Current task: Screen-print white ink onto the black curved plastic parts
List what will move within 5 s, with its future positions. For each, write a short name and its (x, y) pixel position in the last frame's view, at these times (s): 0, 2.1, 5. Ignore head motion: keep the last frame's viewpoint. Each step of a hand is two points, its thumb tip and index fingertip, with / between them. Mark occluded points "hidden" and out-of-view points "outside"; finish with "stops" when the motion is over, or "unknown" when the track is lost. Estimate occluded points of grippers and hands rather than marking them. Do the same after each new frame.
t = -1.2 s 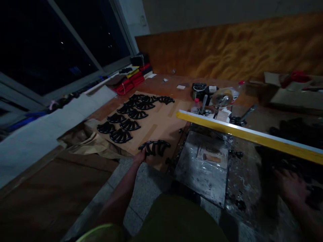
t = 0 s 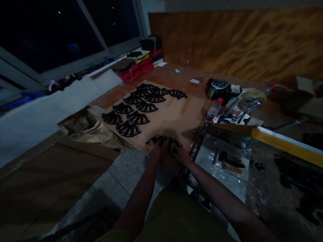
aluminium screen-printing frame with green mesh: (267, 138) hidden (246, 176)
fanned bunch of black curved parts: (164, 143) (174, 100) (179, 102)
left hand: (164, 145)/(160, 144) (173, 106)/(175, 103) (213, 141)/(213, 145)

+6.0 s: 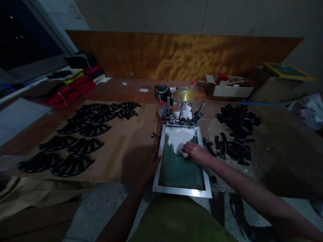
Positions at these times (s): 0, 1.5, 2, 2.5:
aluminium screen-printing frame with green mesh: (182, 159) (192, 128) (192, 128) (185, 158)
small squeegee: (183, 153) hidden hidden (209, 138)
black curved plastic part: hidden (204, 143) (188, 145) hidden
right hand: (188, 152)/(184, 152) (200, 148)/(198, 148) (195, 149)/(190, 145) (204, 140)/(199, 137)

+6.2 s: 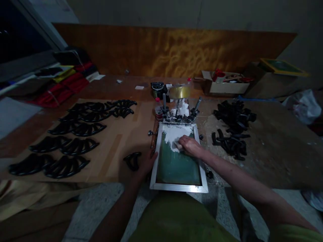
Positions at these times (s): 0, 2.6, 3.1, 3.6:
aluminium screen-printing frame with green mesh: hidden (193, 122) (183, 155) (178, 156)
small squeegee: (178, 145) hidden hidden (179, 133)

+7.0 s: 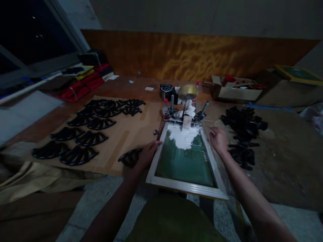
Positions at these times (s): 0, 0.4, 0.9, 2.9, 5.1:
aluminium screen-printing frame with green mesh: (185, 157) (182, 158) (182, 158) (190, 131) (190, 131)
small squeegee: hidden (186, 131) (181, 148) hidden hidden
fanned bunch of black curved parts: hidden hidden hidden (123, 149) (127, 113)
left hand: (157, 141)/(161, 142) (161, 150)/(160, 146) (161, 151)/(160, 146) unknown

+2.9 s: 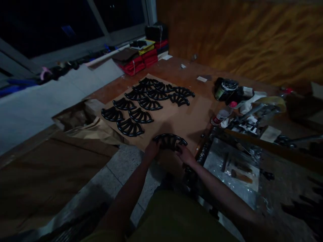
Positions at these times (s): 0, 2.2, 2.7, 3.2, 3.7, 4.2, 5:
fanned bunch of black curved parts: (170, 141) (176, 109) stops
heap of black curved parts: (309, 205) (309, 205) (309, 205) outside outside outside outside
right hand: (176, 152)/(177, 144) (297, 202)/(288, 195) outside outside outside outside outside

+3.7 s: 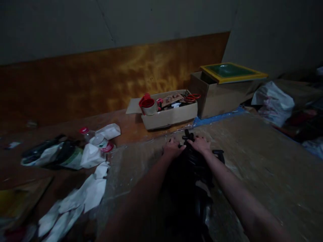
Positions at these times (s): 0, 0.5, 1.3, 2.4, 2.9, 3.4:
heap of black curved parts: (189, 178) outside outside outside stops
left hand: (186, 147)/(180, 146) (169, 207)/(167, 201) (154, 233)/(153, 217) unknown
right hand: (188, 141)/(192, 140) (170, 201)/(172, 190) (186, 187)/(187, 187) unknown

